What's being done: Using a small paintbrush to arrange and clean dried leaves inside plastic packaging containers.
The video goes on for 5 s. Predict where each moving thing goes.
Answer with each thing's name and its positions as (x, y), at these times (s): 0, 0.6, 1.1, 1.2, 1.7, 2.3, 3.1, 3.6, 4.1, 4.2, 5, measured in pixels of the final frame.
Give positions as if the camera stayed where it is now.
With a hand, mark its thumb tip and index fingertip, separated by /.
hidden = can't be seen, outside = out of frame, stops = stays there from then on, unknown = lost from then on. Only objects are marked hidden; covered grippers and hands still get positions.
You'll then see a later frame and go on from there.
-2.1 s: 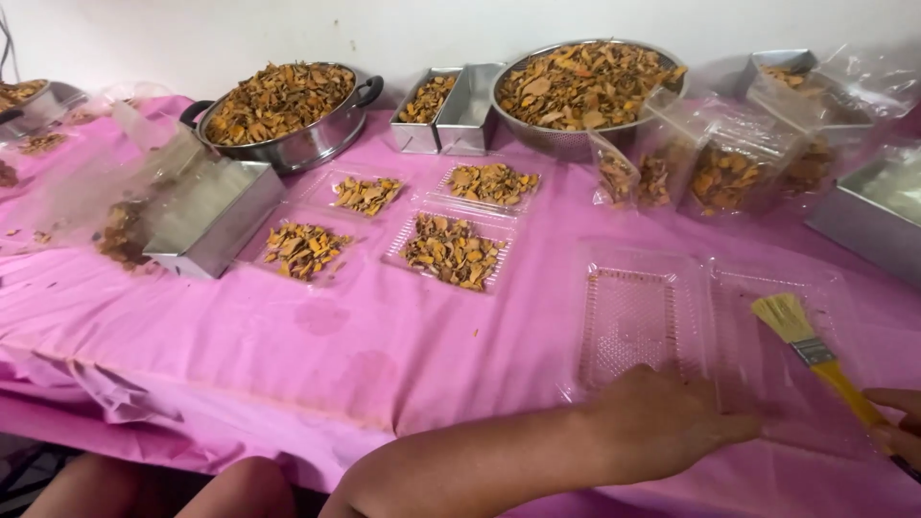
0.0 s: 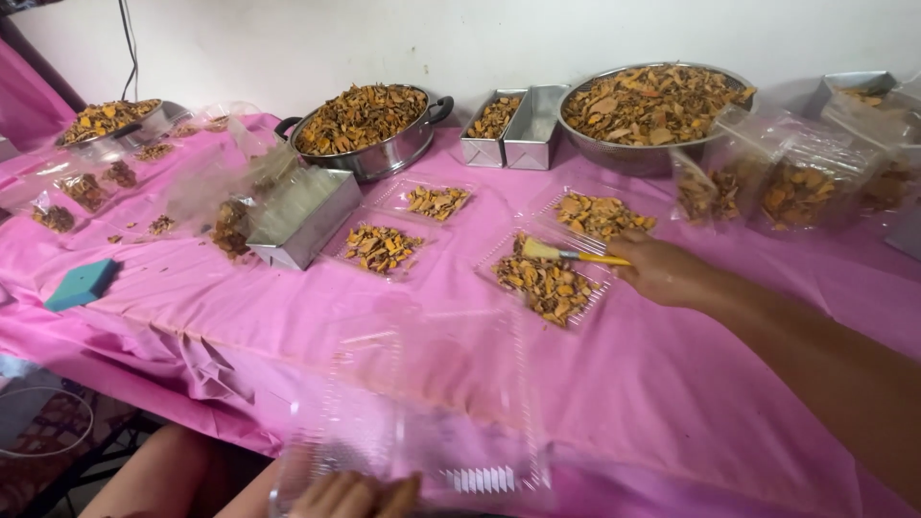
yellow-handled paintbrush: (576, 256) (585, 304) (652, 221) (674, 190) (683, 193) (742, 157) (670, 133) (599, 308) (694, 436) (717, 451) (690, 447)
empty clear plastic clamshell container: (403, 410) (315, 347) (359, 318) (356, 315) (364, 306) (361, 304) (370, 293) (370, 279) (378, 274) (391, 262) (423, 222)
clear clamshell container filled with dried leaves: (573, 249) (571, 290) (572, 288) (572, 288) (572, 288) (572, 288) (572, 288) (574, 288) (657, 354) (676, 365) (755, 382)
small zip bag of dried leaves: (695, 190) (695, 190) (708, 202) (711, 204) (724, 216) (732, 208) (676, 180) stops
left hand: (393, 478)/(406, 465) (281, 403)/(323, 388) (316, 369)/(357, 362) (315, 364)/(355, 357) (321, 352)/(362, 344) (323, 352)/(359, 342) (333, 341)/(366, 331) (340, 330)/(372, 320) (352, 311)/(387, 288) (366, 299)/(396, 278) (424, 264)/(433, 238)
right hand: (617, 273)/(607, 262) (636, 314)/(605, 300) (697, 240)/(673, 219) (712, 216)/(692, 193) (717, 222)/(704, 191) (767, 197)/(765, 185) (702, 164)/(697, 159) (633, 321)/(607, 297) (745, 441)/(697, 424) (776, 458)/(722, 442) (771, 497)/(743, 450)

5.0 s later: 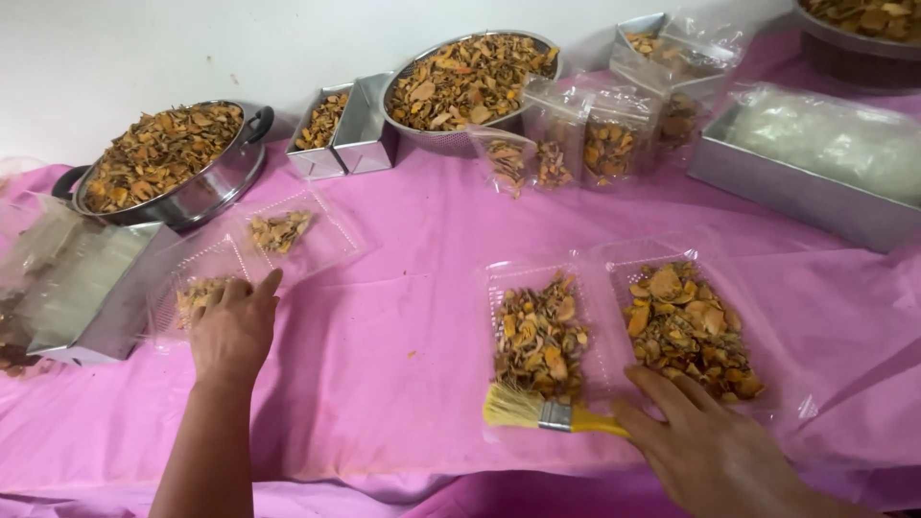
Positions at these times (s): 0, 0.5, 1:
yellow-handled paintbrush: (568, 417) (570, 414) (633, 294)
left hand: (273, 305)/(276, 273) (303, 311)/(294, 252) (552, 440)/(566, 426)
right hand: (642, 441)/(610, 406) (650, 441)/(617, 412) (694, 333)/(664, 287)

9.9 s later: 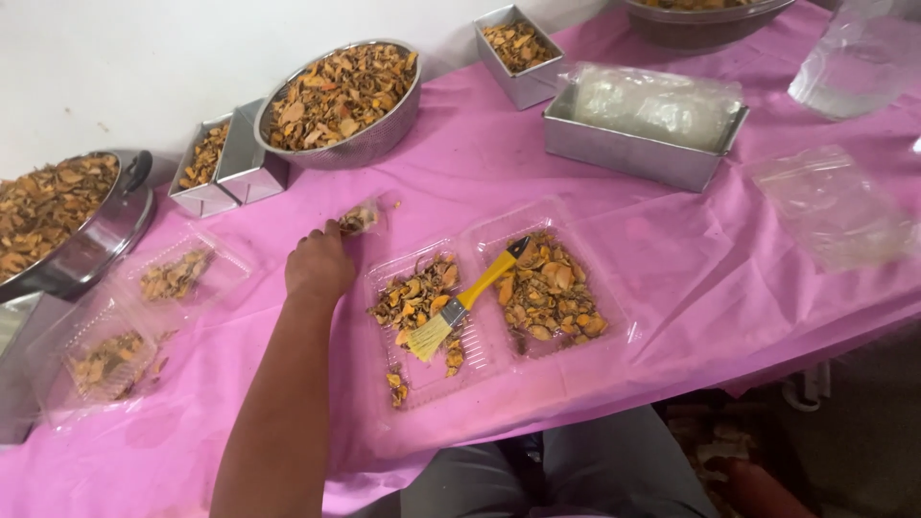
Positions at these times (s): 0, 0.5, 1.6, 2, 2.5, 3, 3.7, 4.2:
yellow-handled paintbrush: (459, 305) (459, 305) (459, 305) (459, 305) (462, 282) (393, 307) (369, 286) (383, 248)
small zip bag of dried leaves: (358, 220) (372, 189) hidden hidden hidden hidden hidden hidden
left hand: (345, 258)/(329, 231) (313, 234)/(329, 184) (366, 388)/(398, 347) (341, 305)/(352, 281) (377, 431)/(391, 403) (371, 412)/(380, 397) (373, 410)/(382, 400) (377, 405)/(383, 393)
right hand: (705, 479)/(701, 458) (694, 509)/(682, 488) (716, 471)/(726, 464) (736, 373)/(710, 355) (535, 247)/(506, 233) (441, 250)/(437, 248) (400, 283)/(383, 275) (407, 244)/(399, 238)

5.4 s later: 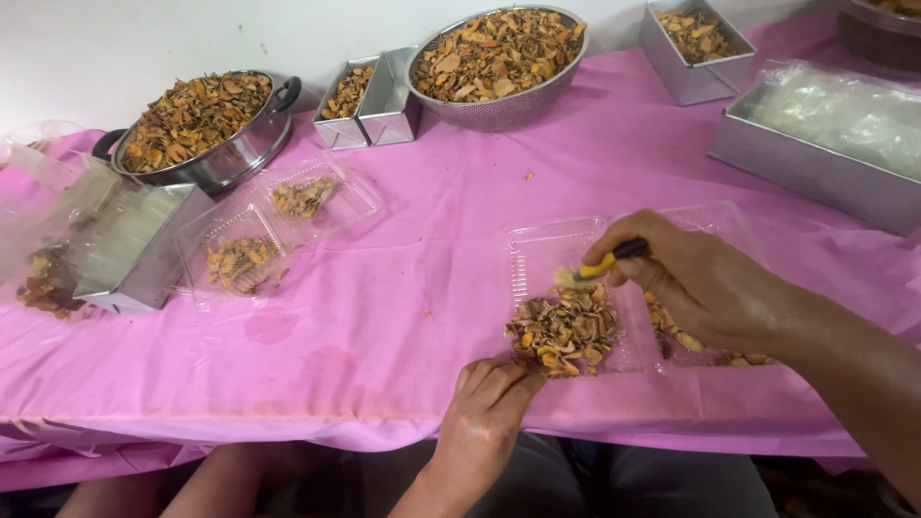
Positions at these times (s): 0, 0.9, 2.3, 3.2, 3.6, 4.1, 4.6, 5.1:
yellow-handled paintbrush: (597, 268) (649, 260) (657, 290) (675, 222) (692, 254) (679, 275) (712, 283) (720, 300)
left hand: (532, 386)/(543, 370) (516, 305)/(536, 300) (544, 309)/(555, 305) (504, 268)/(545, 258) (530, 321)/(527, 308) (548, 265)/(552, 257) (538, 251)/(536, 255) (542, 292)/(545, 309)
right hand: (626, 262)/(597, 256) (683, 259)/(662, 239) (683, 266)/(679, 256) (707, 199)/(717, 188) (721, 233)/(719, 226) (722, 273)/(721, 257) (761, 272)/(753, 266) (777, 292)/(776, 278)

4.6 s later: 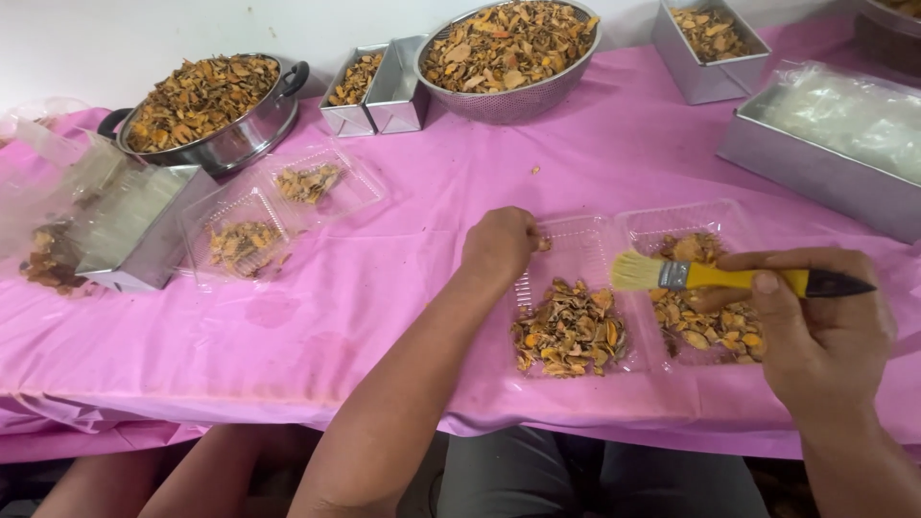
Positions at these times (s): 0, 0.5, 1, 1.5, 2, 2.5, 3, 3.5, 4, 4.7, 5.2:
yellow-handled paintbrush: (712, 276) (719, 291) (709, 283) (680, 271) (731, 287) (725, 298) (717, 297) (690, 274) (715, 282) (739, 289) (738, 282)
left hand: (541, 244)/(538, 248) (542, 284)/(545, 301) (551, 280)/(560, 285) (555, 277)/(560, 273) (557, 285)/(568, 277) (530, 302)/(576, 295) (541, 295)/(557, 296) (551, 269)/(557, 261) (518, 246)/(527, 251) (541, 294)/(564, 302) (570, 286)/(583, 281)
right hand: (762, 269)/(754, 263) (777, 290)/(776, 276) (778, 300)/(774, 269) (728, 276)/(737, 267) (786, 287)/(785, 279) (777, 297)/(779, 290) (775, 298)/(773, 288) (754, 282)/(749, 267) (776, 286)/(791, 271) (804, 291)/(818, 278) (815, 288)/(832, 277)

